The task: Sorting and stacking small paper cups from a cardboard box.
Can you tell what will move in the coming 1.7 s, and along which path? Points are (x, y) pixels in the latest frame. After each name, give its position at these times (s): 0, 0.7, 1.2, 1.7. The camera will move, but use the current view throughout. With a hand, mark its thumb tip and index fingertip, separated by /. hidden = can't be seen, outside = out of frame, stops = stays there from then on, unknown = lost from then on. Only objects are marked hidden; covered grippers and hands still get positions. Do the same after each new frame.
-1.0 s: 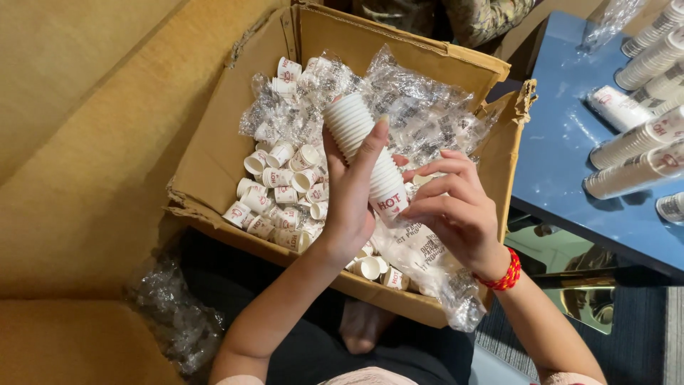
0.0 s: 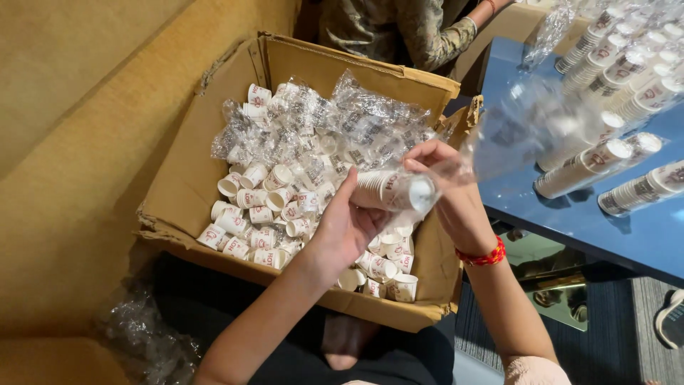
stack of white paper cups: (392, 190) (403, 179) (514, 167) (533, 174)
clear printed plastic sleeve: (513, 134) (527, 81) (637, 129) (643, 146)
left hand: (353, 169)/(380, 179) (369, 201)/(385, 197) (460, 174)/(483, 184) (493, 179)/(505, 188)
right hand: (412, 170)/(408, 162) (450, 160)/(449, 154) (515, 177)/(554, 142) (540, 172)/(578, 156)

